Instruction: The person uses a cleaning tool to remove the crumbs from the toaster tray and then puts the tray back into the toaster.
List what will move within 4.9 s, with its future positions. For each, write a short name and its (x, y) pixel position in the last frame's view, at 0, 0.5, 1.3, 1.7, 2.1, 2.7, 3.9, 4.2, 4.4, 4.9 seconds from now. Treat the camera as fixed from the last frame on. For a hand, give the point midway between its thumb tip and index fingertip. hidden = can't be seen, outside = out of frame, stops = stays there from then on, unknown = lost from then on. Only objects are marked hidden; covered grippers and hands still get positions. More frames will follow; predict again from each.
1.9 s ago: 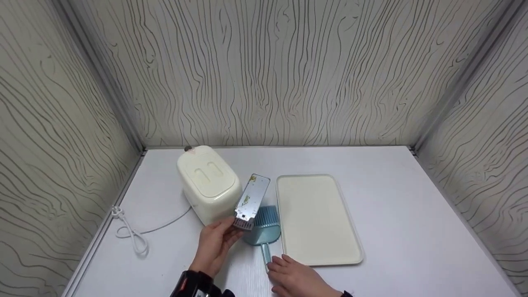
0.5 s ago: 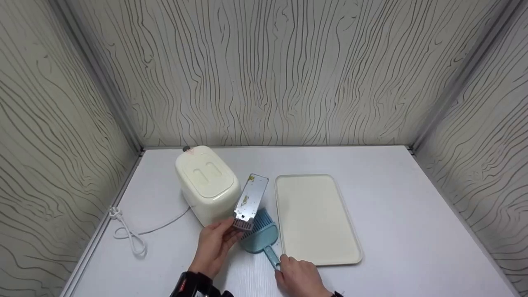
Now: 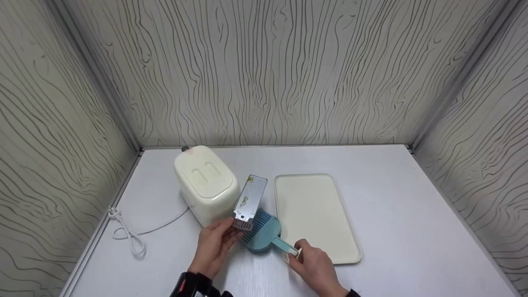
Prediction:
metal toaster crumb tray: (250, 201) (251, 202) (262, 208) (269, 215) (274, 223) (276, 225) (288, 217) (290, 221) (291, 225) (295, 228)
blue hand brush: (266, 233) (271, 231) (309, 226) (333, 223) (339, 228) (337, 228) (341, 197) (324, 194) (311, 194) (297, 195)
left hand: (240, 225) (241, 226) (252, 231) (260, 238) (266, 245) (267, 245) (272, 231) (276, 229) stops
right hand: (298, 260) (308, 240) (343, 215) (360, 211) (356, 210) (341, 220) (357, 191) (340, 186) (327, 186) (314, 186)

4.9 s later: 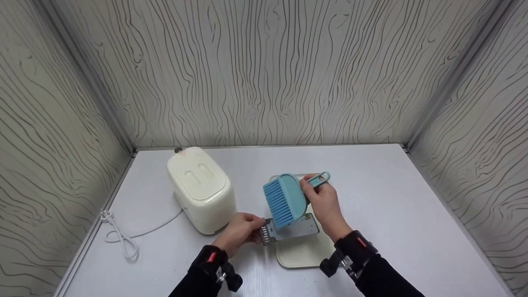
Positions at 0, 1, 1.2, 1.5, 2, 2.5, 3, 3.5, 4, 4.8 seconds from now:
blue hand brush: (291, 196) (289, 200) (294, 200) (303, 198) (318, 198) (326, 198) (330, 200) (334, 196) (319, 187) (289, 203)
right hand: (308, 187) (304, 191) (308, 191) (318, 190) (331, 190) (339, 189) (343, 192) (347, 189) (336, 181) (307, 194)

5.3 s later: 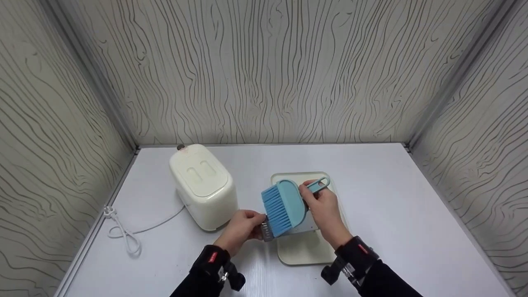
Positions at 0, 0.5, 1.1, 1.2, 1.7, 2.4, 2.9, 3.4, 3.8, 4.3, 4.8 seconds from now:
metal toaster crumb tray: (294, 229) (294, 231) (285, 226) stops
blue hand brush: (290, 204) (297, 203) (308, 201) (310, 201) (317, 201) (324, 202) (328, 202) (333, 202) (334, 202) (335, 198) (324, 192)
right hand: (307, 193) (312, 193) (323, 192) (325, 193) (331, 193) (339, 194) (343, 194) (347, 195) (348, 195) (350, 191) (342, 186)

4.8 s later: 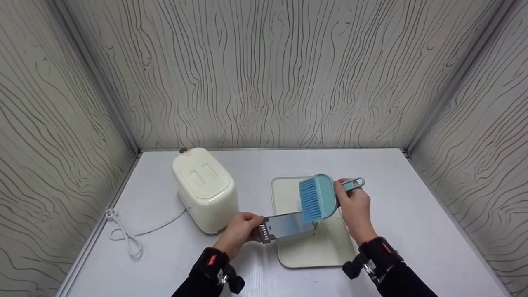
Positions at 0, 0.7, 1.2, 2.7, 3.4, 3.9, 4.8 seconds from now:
metal toaster crumb tray: (287, 226) (289, 233) (270, 231) (282, 223) stops
blue hand brush: (324, 196) (301, 202) (293, 211) (311, 211) (324, 211) (329, 211) (331, 212)
right hand: (341, 189) (318, 194) (310, 201) (326, 201) (340, 201) (344, 202) (346, 205)

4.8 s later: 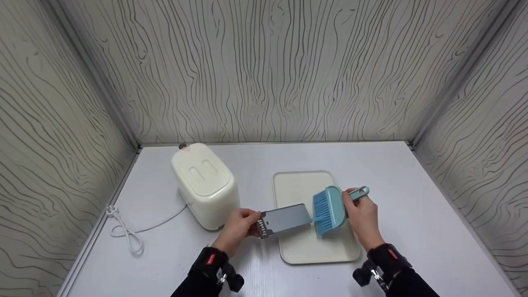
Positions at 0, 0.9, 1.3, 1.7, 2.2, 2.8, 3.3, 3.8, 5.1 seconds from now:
blue hand brush: (334, 208) (335, 197) (324, 197) (319, 201) (325, 209) (330, 212) (334, 211) (342, 201) (286, 195)
right hand: (350, 200) (353, 192) (344, 196) (340, 200) (345, 205) (349, 208) (353, 207) (359, 198) (302, 185)

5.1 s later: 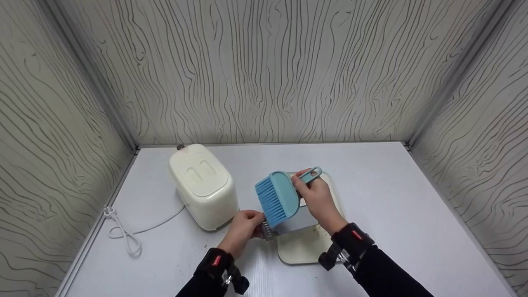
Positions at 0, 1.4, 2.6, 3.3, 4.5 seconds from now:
blue hand brush: (284, 195) (314, 193) (327, 193) (331, 187) (291, 195)
right hand: (299, 185) (328, 184) (339, 189) (345, 183) (308, 187)

